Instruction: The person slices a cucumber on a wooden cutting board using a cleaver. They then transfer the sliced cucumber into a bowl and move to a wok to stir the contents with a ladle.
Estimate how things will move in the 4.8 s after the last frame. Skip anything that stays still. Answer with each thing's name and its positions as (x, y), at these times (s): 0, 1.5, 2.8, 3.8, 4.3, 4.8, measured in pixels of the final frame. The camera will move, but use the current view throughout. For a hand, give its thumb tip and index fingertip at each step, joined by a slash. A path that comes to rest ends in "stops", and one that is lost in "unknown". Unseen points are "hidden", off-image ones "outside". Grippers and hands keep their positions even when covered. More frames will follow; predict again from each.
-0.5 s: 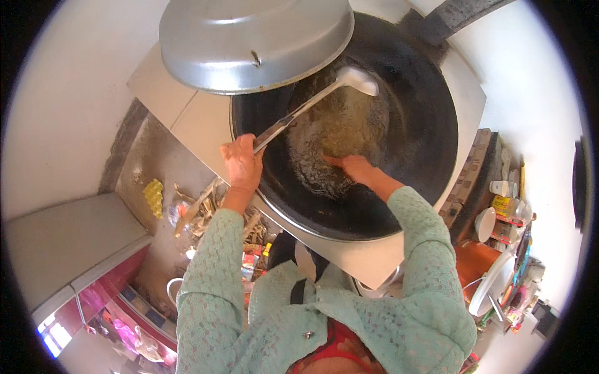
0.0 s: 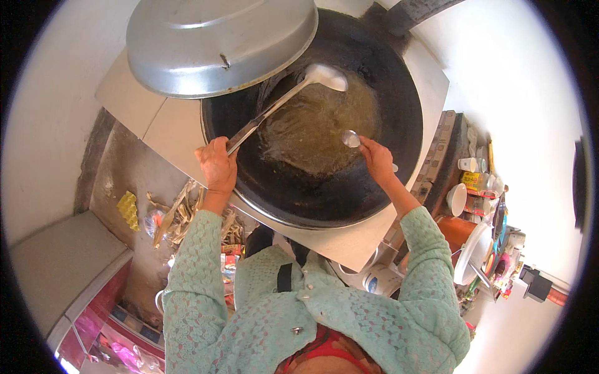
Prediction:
long-handled metal ladle: (285, 98) (264, 92) (247, 97) (283, 94) (287, 91) (281, 95)
small metal spoon: (360, 145) (385, 144) (429, 204) hidden hidden hidden
left hand: (234, 150)/(227, 141) (214, 141)/(206, 135) (200, 147)/(194, 138) (232, 147)/(220, 147) (237, 143)/(226, 143) (232, 150)/(219, 147)
right hand: (361, 148)/(361, 136) (386, 158)/(389, 145) (435, 203)/(440, 203) (289, 115)/(305, 99) (303, 174)/(301, 157) (371, 110)/(368, 99)

